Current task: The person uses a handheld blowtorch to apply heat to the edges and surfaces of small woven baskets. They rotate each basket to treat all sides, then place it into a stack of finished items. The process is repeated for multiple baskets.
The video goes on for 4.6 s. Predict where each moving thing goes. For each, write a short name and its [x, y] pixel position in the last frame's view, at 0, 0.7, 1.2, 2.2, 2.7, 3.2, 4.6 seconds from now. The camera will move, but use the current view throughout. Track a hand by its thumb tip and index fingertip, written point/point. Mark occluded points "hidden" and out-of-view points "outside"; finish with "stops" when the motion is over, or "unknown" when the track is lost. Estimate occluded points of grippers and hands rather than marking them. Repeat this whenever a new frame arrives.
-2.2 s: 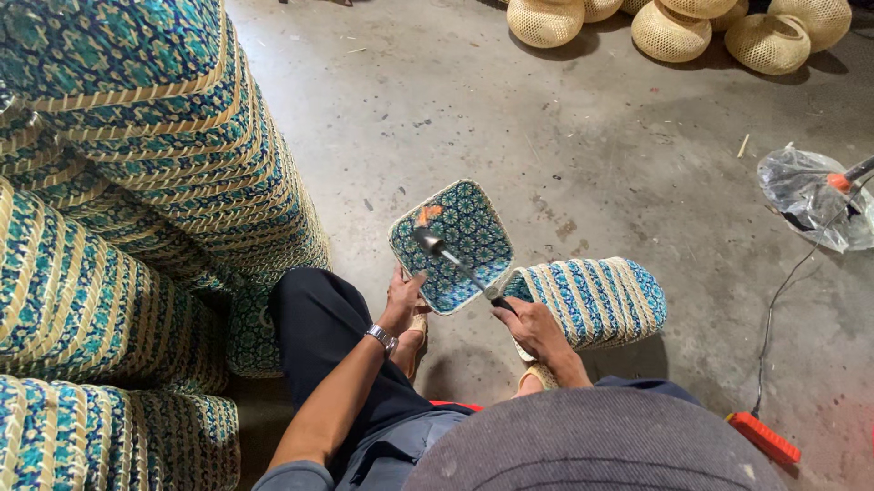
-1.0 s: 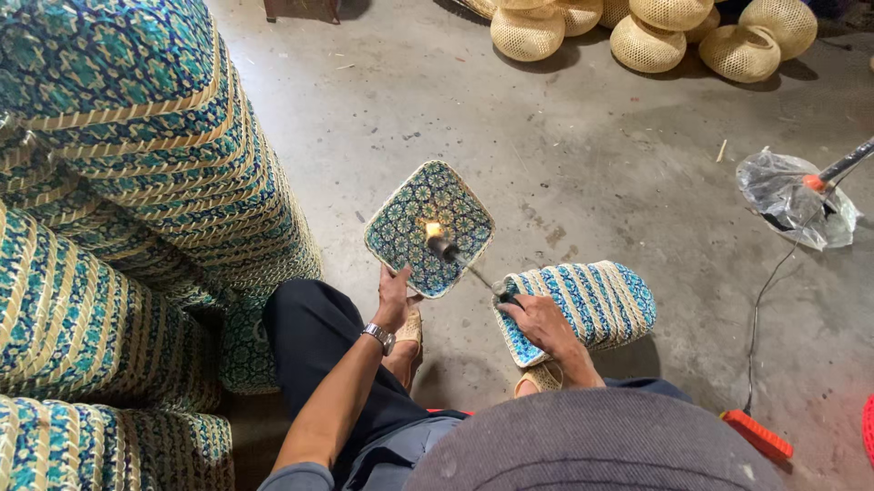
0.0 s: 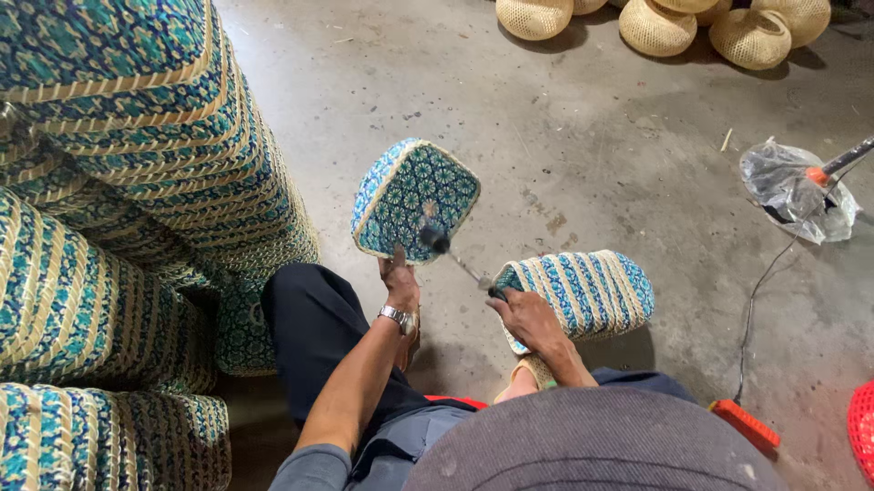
handheld gas blowtorch: [464, 266] [494, 250] [517, 241] [510, 271] [525, 235] [552, 254] [539, 238]
blue patterned woven basket: [415, 202] [395, 204] [404, 200] [445, 215] [443, 218] [430, 199] [408, 216]
left hand: [399, 247]/[387, 236] [390, 251]/[383, 246] [382, 236]/[380, 232] [403, 202]/[398, 194] [409, 196]/[399, 190] [405, 167]/[415, 148] [369, 208]/[376, 195]
right hand: [493, 303]/[509, 309] [524, 296]/[526, 295] [549, 287]/[551, 286] [541, 302]/[549, 306] [562, 297]/[557, 290] [598, 314]/[590, 328] [584, 281]/[583, 305]

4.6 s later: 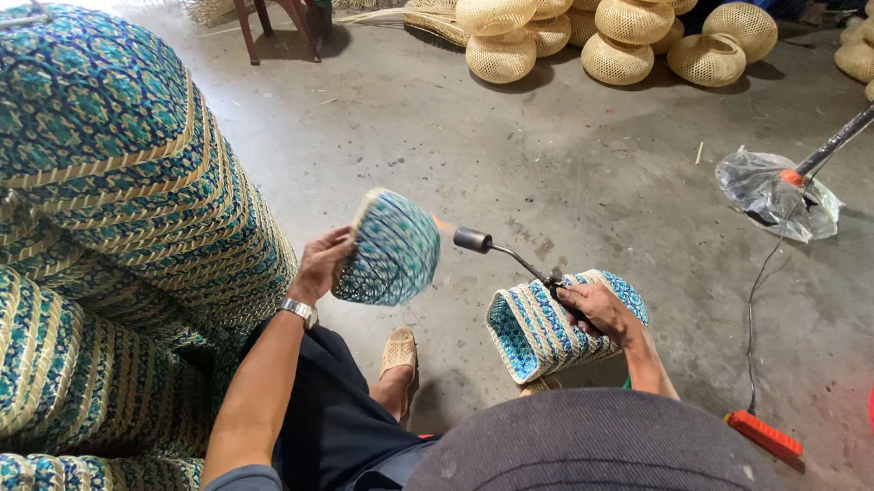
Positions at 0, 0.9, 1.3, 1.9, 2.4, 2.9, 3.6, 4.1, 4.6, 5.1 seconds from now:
handheld gas blowtorch: [513, 255] [513, 228] [491, 212] [551, 195] [513, 203] [503, 215] [491, 214] [514, 218] [567, 213] [608, 225]
blue patterned woven basket: [388, 247] [373, 192] [372, 186] [285, 284] [230, 372] [240, 366] [243, 356] [259, 346] [232, 352] [232, 352]
stack of nested blue woven baskets: [563, 325] [563, 325] [563, 325] [563, 325] [563, 325] [563, 325] [563, 325] [563, 325] [563, 325] [529, 315]
left hand: [350, 242]/[356, 230] [306, 203]/[315, 191] [322, 181]/[324, 164] [202, 314]/[217, 299] [198, 416]/[211, 408] [222, 406]/[236, 410] [266, 353]/[206, 359] [262, 345]/[210, 342] [316, 288]/[284, 266] [491, 306]/[485, 309]
right hand: [560, 292]/[563, 315] [563, 288]/[564, 314] [554, 267]/[545, 277] [583, 258]/[581, 280] [551, 261]/[550, 278] [542, 266]/[542, 280] [527, 262]/[529, 278] [549, 267]/[548, 281] [561, 271]/[566, 279] [575, 284]/[579, 289]

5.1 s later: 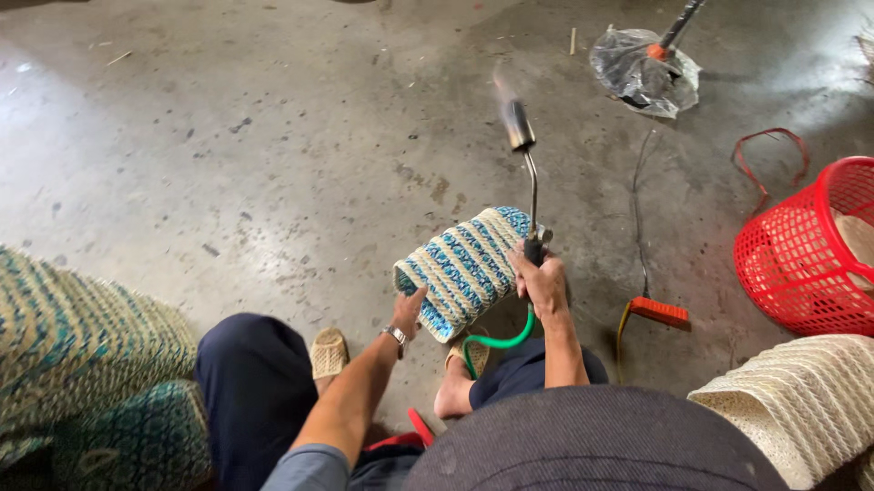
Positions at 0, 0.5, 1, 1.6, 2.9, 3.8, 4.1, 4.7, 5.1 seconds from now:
handheld gas blowtorch: [531, 177] [493, 205] [431, 235] [452, 230] [502, 214] [512, 216] [509, 218] [545, 209] [526, 210]
stack of nested blue woven baskets: [464, 270] [450, 273] [413, 308] [380, 367] stops
blue patterned woven basket: hidden hidden hidden [336, 306] [407, 277] [433, 272] [426, 280] [476, 248] [369, 227]
left hand: [425, 283]/[419, 285] [428, 271]/[429, 268] [420, 296]/[420, 301] [379, 298]/[375, 309] [459, 258]/[453, 273] [484, 256]/[474, 283] [473, 257]/[470, 284] [473, 235]/[470, 240] [348, 209]/[333, 215]
right hand: [511, 253]/[516, 257] [493, 268]/[497, 275] [436, 283]/[457, 283] [450, 281]/[470, 284] [483, 272]/[509, 279] [497, 270]/[514, 277] [490, 270]/[513, 270] [528, 261]/[540, 271] [548, 270]/[547, 280]

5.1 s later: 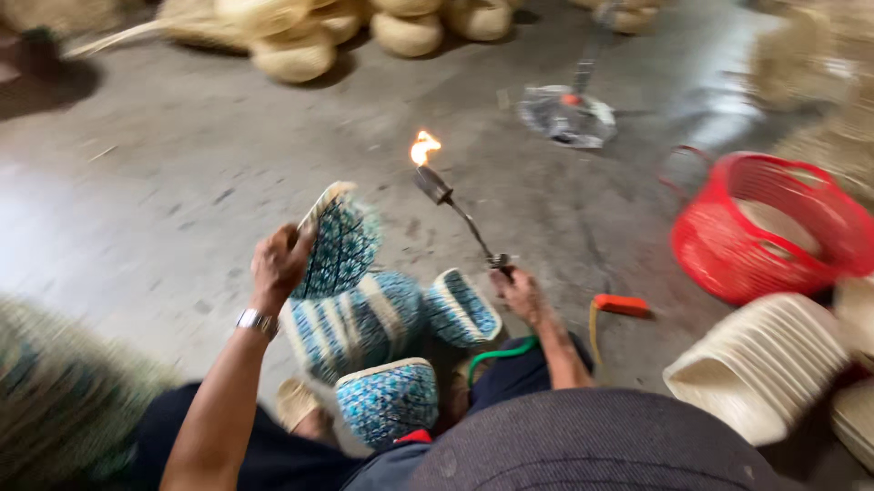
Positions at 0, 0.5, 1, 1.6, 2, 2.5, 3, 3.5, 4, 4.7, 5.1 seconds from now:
handheld gas blowtorch: [468, 222] [405, 240] [403, 236] [405, 248] [393, 280] [397, 257] [400, 253] [392, 253] [371, 260] [353, 244] [386, 243]
blue patterned woven basket: [335, 245] [263, 258] [237, 264] [219, 246] [217, 231] [220, 237] [223, 261] [229, 282] [235, 281] [259, 255] [250, 257]
left hand: [314, 230]/[303, 239] [193, 234]/[191, 259] [119, 258]/[155, 286] [115, 276]/[149, 248] [136, 285]/[170, 251] [132, 288]/[167, 262] [106, 262]/[148, 280] [172, 262]/[168, 275] [171, 263]/[182, 275] [223, 272]/[233, 259] [202, 280]/[208, 264]
right hand: [494, 270]/[497, 281] [460, 274]/[472, 270] [459, 274]/[472, 274] [460, 284]/[463, 280] [450, 304]/[455, 301] [453, 291]/[462, 296] [457, 286]/[467, 294] [443, 278]/[462, 286] [438, 278]/[461, 286] [415, 272]/[436, 273] [432, 268]/[446, 266]

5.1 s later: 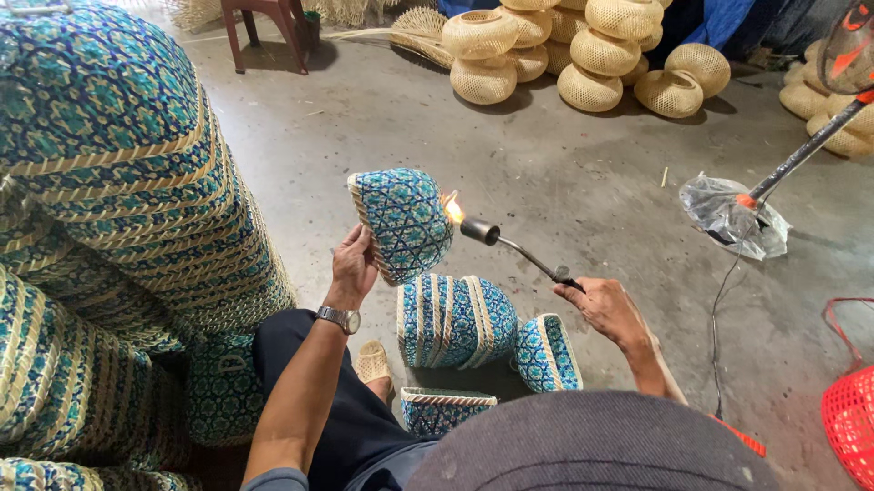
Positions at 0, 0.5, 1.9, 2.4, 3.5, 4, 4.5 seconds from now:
handheld gas blowtorch: [520, 251] [483, 246] [533, 251] [521, 251] [502, 206] [486, 200] [542, 239]
blue patterned woven basket: [403, 224] [403, 218] [404, 226] [388, 185] [439, 229] stops
left hand: [364, 227]/[372, 216] [385, 232]/[387, 223] [372, 220]/[379, 210] [392, 249]/[398, 247] [424, 292]/[424, 289] [420, 294]/[423, 287] [446, 294]/[456, 277]
right hand: [555, 287]/[565, 293] [532, 283]/[547, 295] [569, 295]/[573, 312] [556, 297]/[570, 307] [534, 241]/[552, 253] [518, 244]/[538, 255] [514, 288]/[519, 306]

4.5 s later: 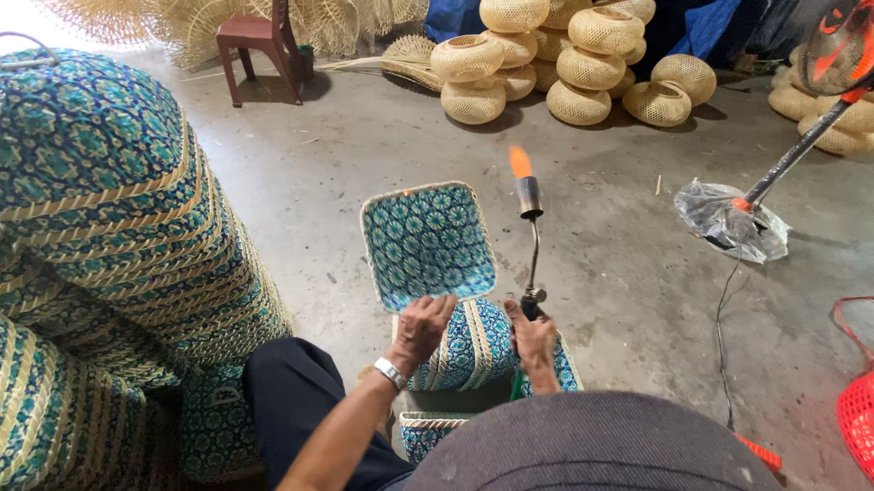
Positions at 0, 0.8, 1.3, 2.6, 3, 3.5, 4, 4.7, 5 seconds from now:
handheld gas blowtorch: [534, 251] [526, 232] [496, 262] [455, 271] [457, 276] [455, 293] [451, 303] [486, 274] [454, 278]
blue patterned woven basket: [427, 245] [474, 340] [445, 305] [426, 261] [408, 245] [387, 238] [390, 239] [386, 247] [415, 253]
left hand: [442, 311]/[451, 294] [418, 299]/[417, 282] [396, 317]/[400, 309] [387, 299]/[386, 289] [383, 296]/[364, 279] [373, 292]/[346, 280] [374, 294]/[346, 284] [355, 290]/[346, 277] [368, 284]/[370, 277]
right hand: [509, 301]/[515, 319] [529, 291]/[541, 303] [522, 310]/[523, 318] [478, 305]/[488, 305] [482, 310]/[493, 314] [487, 320]/[495, 320] [486, 333]/[497, 333] [514, 312]/[521, 314] [485, 310]/[485, 307]

